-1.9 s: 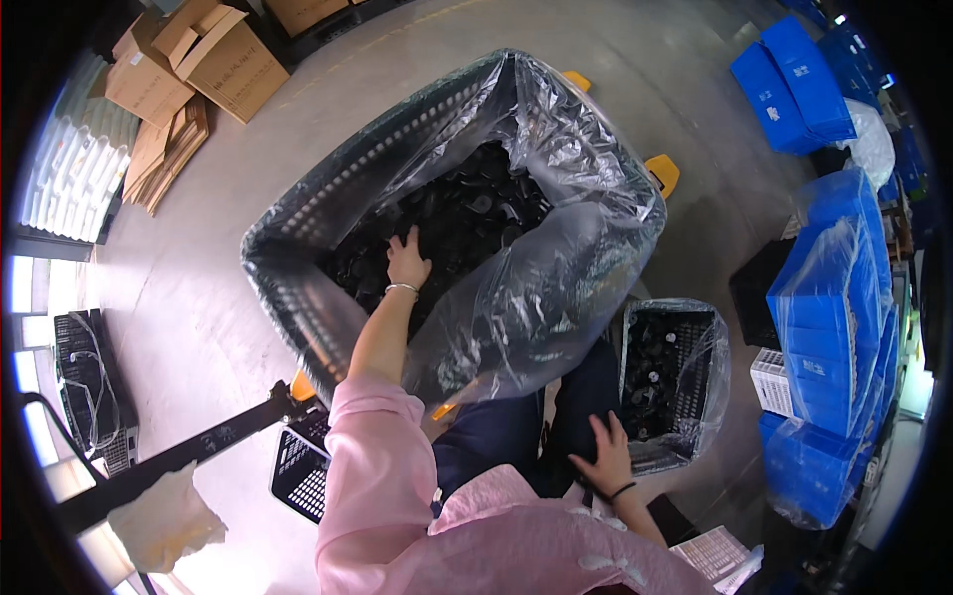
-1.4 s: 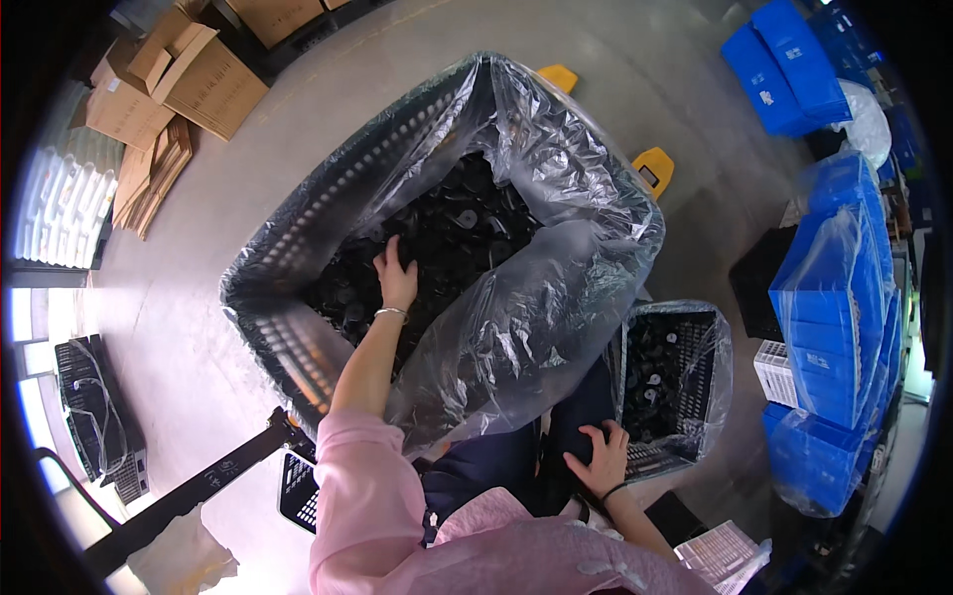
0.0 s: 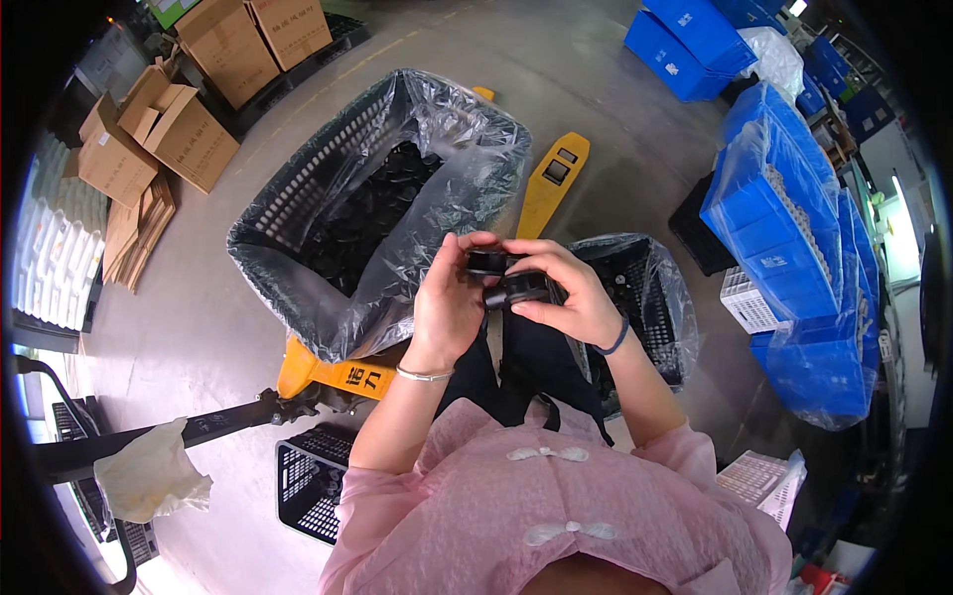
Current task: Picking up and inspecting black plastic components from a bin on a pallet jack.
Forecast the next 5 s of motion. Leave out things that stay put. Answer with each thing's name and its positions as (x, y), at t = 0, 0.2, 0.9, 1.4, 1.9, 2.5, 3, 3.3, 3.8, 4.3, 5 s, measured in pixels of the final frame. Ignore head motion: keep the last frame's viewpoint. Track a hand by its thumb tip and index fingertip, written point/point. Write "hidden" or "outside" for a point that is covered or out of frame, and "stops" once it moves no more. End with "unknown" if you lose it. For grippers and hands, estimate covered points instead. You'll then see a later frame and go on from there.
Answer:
black caster wheel: hidden hidden hidden hidden (403, 250) (480, 272) hidden hidden hidden hidden hidden
black caster wheel: hidden hidden hidden hidden (485, 234) (496, 312) hidden hidden hidden hidden hidden
black caster wheel: hidden hidden hidden hidden hidden hidden hidden hidden (318, 221) (409, 215) (493, 257)
black caster wheel: hidden hidden hidden hidden hidden hidden hidden hidden (342, 231) (494, 260) (533, 278)
left hand: (454, 236)/(486, 236) (444, 225)/(488, 226) (369, 289)/(352, 272) (354, 234)/(352, 231) (391, 218)/(411, 205) (451, 232)/(502, 255) (346, 268)/(342, 253) (352, 304)/(347, 274) (335, 227)/(325, 213) (435, 221)/(434, 213) (489, 281)/(488, 251)
right hand: (522, 310)/(513, 273) (528, 307)/(521, 272) (537, 369)/(539, 338) (525, 326)/(524, 312) (492, 249)/(485, 218) (515, 321)/(496, 293) (626, 336)/(634, 308) (547, 359)/(554, 319) (528, 309)/(527, 282) (488, 273)/(488, 240) (529, 294)/(535, 234)

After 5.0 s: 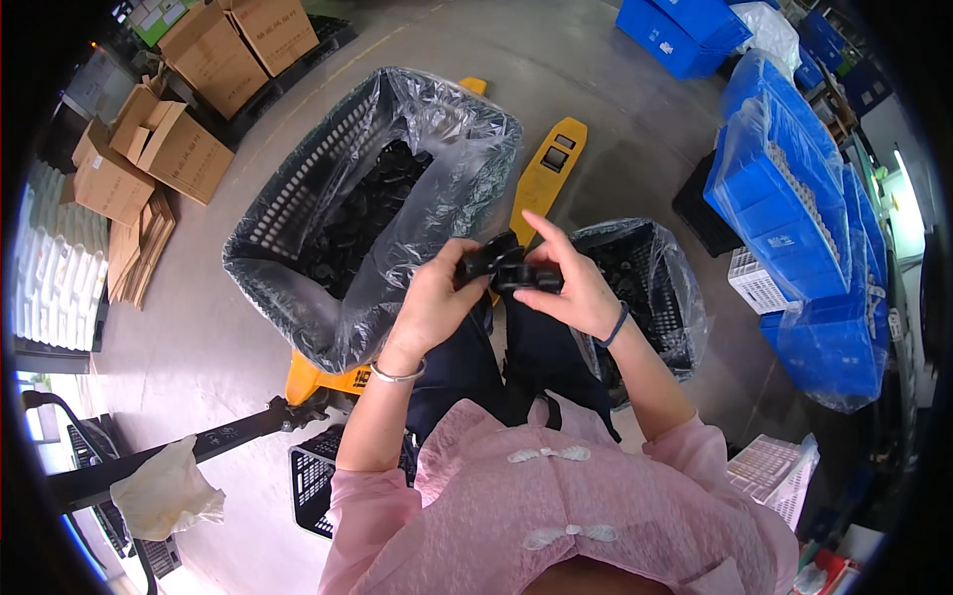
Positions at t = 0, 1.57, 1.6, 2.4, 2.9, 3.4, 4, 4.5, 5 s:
black caster wheel: hidden hidden hidden (482, 257) (489, 270) (509, 254) hidden hidden hidden
black caster wheel: hidden hidden hidden (466, 294) (479, 298) (508, 279) hidden hidden hidden
left hand: (483, 283)/(480, 253) (333, 280)/(331, 250) (333, 279)/(327, 251) (436, 231)/(478, 256) (454, 240)/(483, 262) (467, 224)/(518, 247) (360, 218)/(353, 215) (434, 226)/(411, 197) (404, 255)/(395, 240)
right hand: (525, 295)/(527, 233) (504, 346)/(508, 298) (506, 346)/(510, 298) (500, 278)/(491, 247) (512, 280)/(500, 255) (520, 295)/(514, 247) (608, 299)/(622, 255) (513, 357)/(520, 306) (497, 351)/(501, 305)

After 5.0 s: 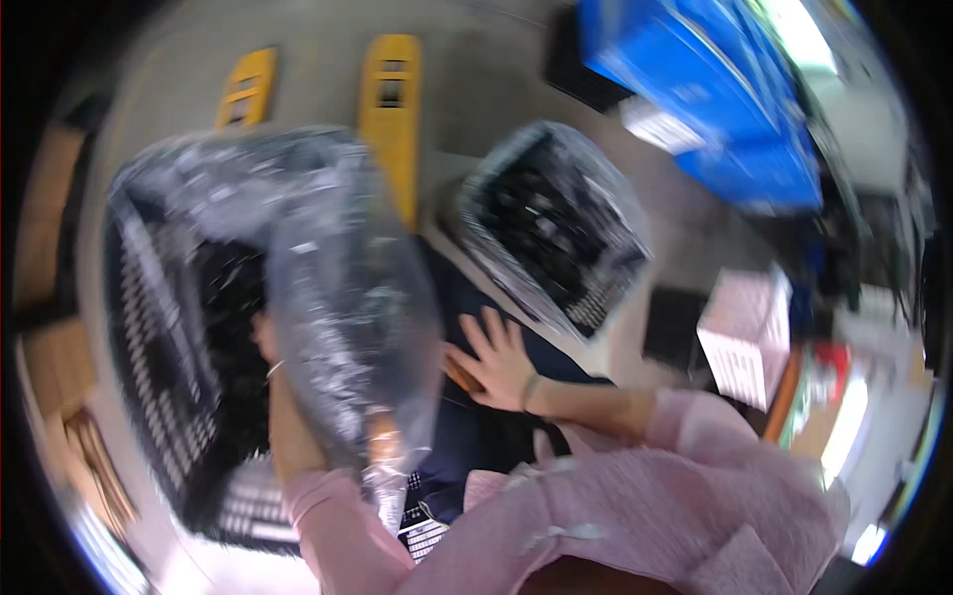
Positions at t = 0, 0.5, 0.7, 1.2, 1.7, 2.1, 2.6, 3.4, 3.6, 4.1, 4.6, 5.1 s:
black caster wheel: hidden hidden (240, 393) (495, 450) (585, 333) hidden hidden hidden hidden hidden hidden hidden
black caster wheel: hidden hidden (184, 407) (338, 473) (379, 443) (520, 390) (583, 380) hidden hidden hidden hidden hidden
black caster wheel: hidden hidden hidden (393, 473) (428, 453) (476, 432) (530, 406) (558, 413) (580, 412) hidden hidden hidden
black caster wheel: hidden hidden hidden hidden hidden hidden hidden (552, 441) (566, 456) (542, 419) (589, 389) hidden
black caster wheel: hidden hidden (246, 439) (420, 501) (444, 488) (519, 454) (529, 463) (530, 470) (536, 489) (535, 458) (511, 455) (505, 446)
left hand: (305, 309)/(286, 298) (232, 342)/(236, 334) (200, 412)/(209, 394) (364, 487)/(361, 444) (407, 460)/(409, 418) (534, 415)/(505, 377) (543, 421)/(533, 398) (563, 422)/(558, 402) (566, 446)/(579, 428) (559, 427)/(534, 375) (490, 417)/(505, 392) (477, 410)/(488, 390)
right hand: (479, 390)/(456, 344) (479, 385)/(458, 344) (480, 372)/(468, 329) (512, 456)/(488, 437) (597, 350)/(591, 311) (582, 410)/(560, 333) (606, 380)/(605, 353) (588, 441)/(564, 430) (575, 433)/(573, 401) (614, 363)/(626, 318) (598, 397)/(586, 373) (631, 340)/(640, 294)

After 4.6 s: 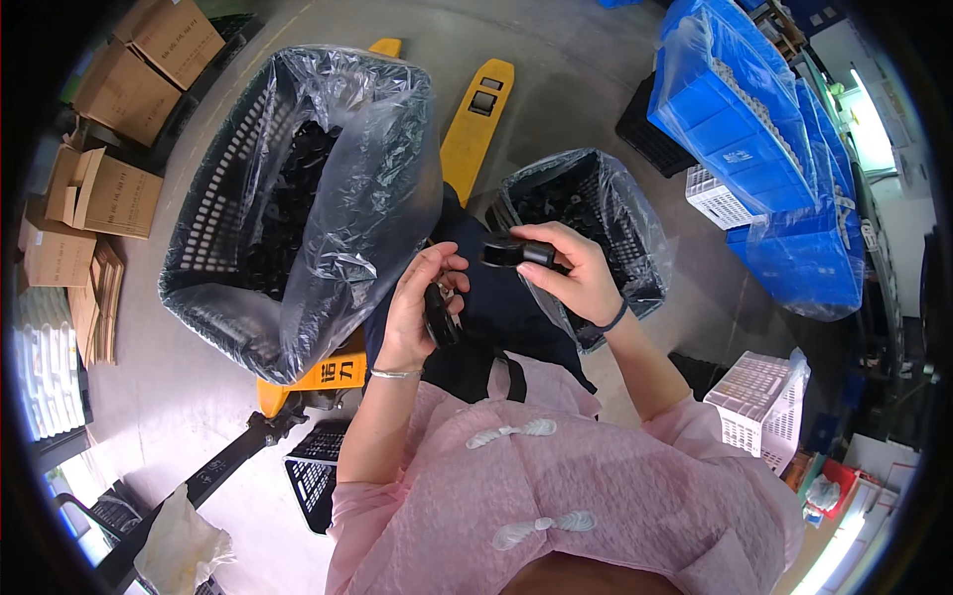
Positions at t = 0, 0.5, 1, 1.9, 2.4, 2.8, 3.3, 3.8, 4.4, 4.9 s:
black caster wheel: (439, 314) (440, 311) (459, 281) hidden hidden hidden hidden hidden hidden hidden
black caster wheel: hidden hidden hidden hidden hidden hidden (307, 212) (426, 210) hidden hidden
black caster wheel: hidden hidden hidden hidden hidden hidden (305, 255) (397, 262) (427, 267) (515, 229)
left hand: (431, 252)/(453, 248) (426, 252)/(442, 249) (393, 247)/(424, 239) (316, 261)/(296, 231) (323, 268)/(307, 239) (307, 269)/(305, 246) (262, 227)/(306, 211) (396, 258)/(402, 223) (407, 236)/(478, 249) (331, 232)/(358, 227)
right hand: (528, 268)/(518, 233) (579, 251)/(590, 210) (489, 302)/(474, 265) (481, 321)/(481, 265) (479, 314)/(477, 264) (478, 315)/(475, 265) (364, 242)/(348, 187) (455, 221)/(444, 185) (494, 267)/(482, 198) (520, 242)/(525, 209)

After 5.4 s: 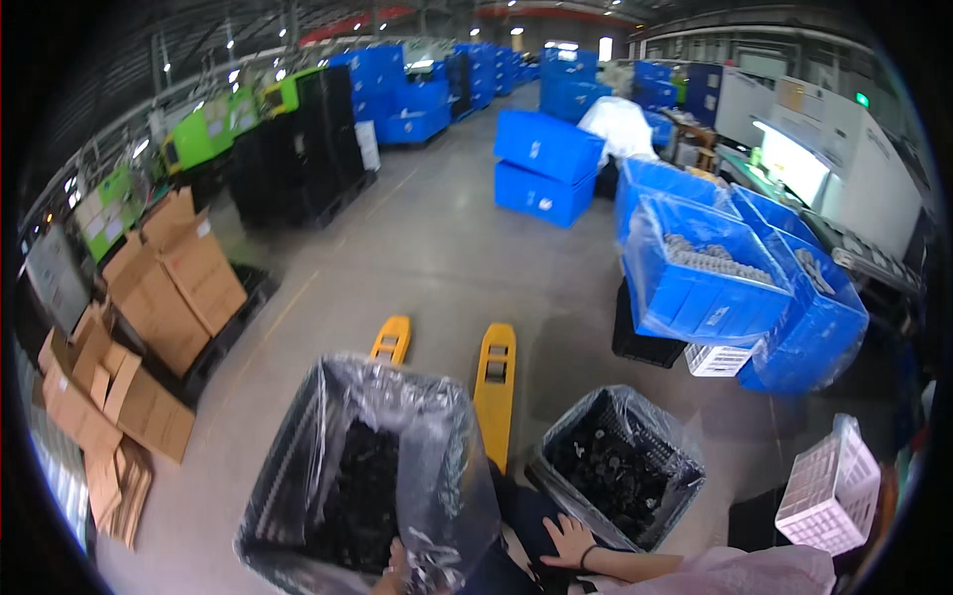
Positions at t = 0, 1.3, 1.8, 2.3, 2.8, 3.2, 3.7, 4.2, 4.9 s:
black caster wheel: hidden (329, 483) (469, 515) (547, 504) (585, 460) hidden hidden hidden hidden
black caster wheel: hidden hidden hidden (448, 520) (463, 524) (540, 525) (608, 465) hidden hidden
black caster wheel: hidden (296, 479) (419, 519) (417, 513) (433, 516) (510, 502) (506, 518) (577, 505) hidden
left hand: (417, 540)/(416, 529) (311, 494)/(317, 494) (438, 528)/(438, 521) (428, 523)/(435, 518) (439, 524)/(454, 518) (516, 520)/(530, 516) (501, 522)/(530, 532) (531, 534)/(574, 552) (397, 563)/(369, 534)
right hand: (546, 555)/(552, 517) (525, 521)/(518, 491) (481, 533)/(470, 503) (553, 511)/(540, 491) (597, 469)/(585, 442) (557, 530)/(543, 512) (610, 473)/(607, 452) (589, 518)/(572, 491) (548, 548)/(545, 503)

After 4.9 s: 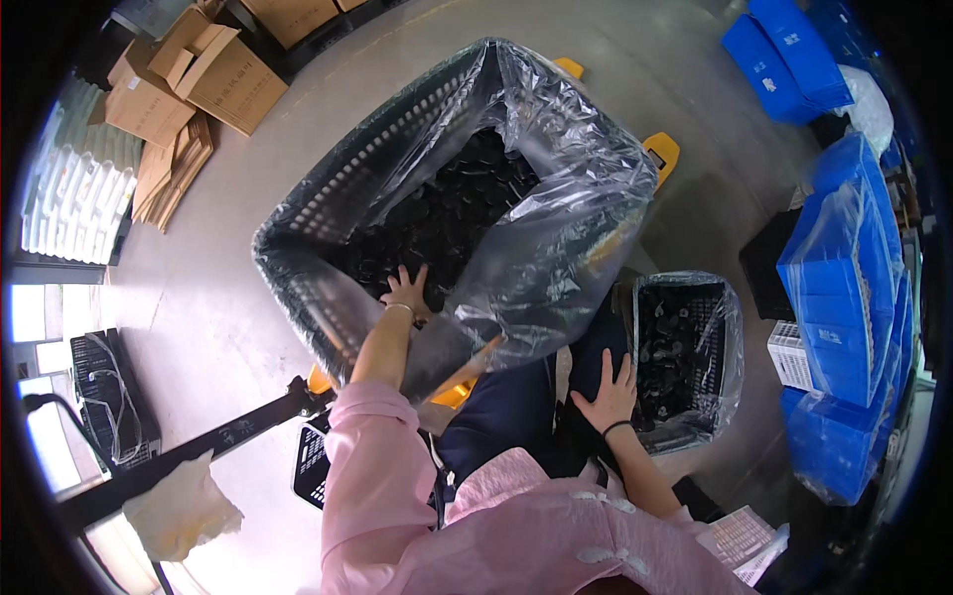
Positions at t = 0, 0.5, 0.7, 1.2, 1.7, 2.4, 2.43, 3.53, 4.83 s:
black caster wheel: hidden hidden hidden hidden (622, 373) (709, 352) (716, 349) hidden hidden
black caster wheel: hidden hidden hidden (404, 262) (555, 413) (547, 408) (547, 408) (678, 401) hidden
black caster wheel: hidden hidden hidden hidden (583, 426) (590, 408) (592, 409) (585, 388) hidden
left hand: (429, 317)/(419, 271) (479, 294)/(496, 273) (483, 281)/(493, 255) (417, 303)/(420, 226) (560, 454)/(581, 363) (564, 436)/(583, 368) (562, 437)/(584, 367) (576, 383)/(603, 379) (419, 272)/(403, 234)
right hand: (578, 397)/(610, 352) (561, 384)/(589, 340) (562, 386)/(589, 343) (581, 368)/(616, 310) (611, 404)/(621, 348) (738, 374)/(720, 334) (740, 374)/(727, 333) (670, 416)/(687, 388) (574, 401)/(602, 353)

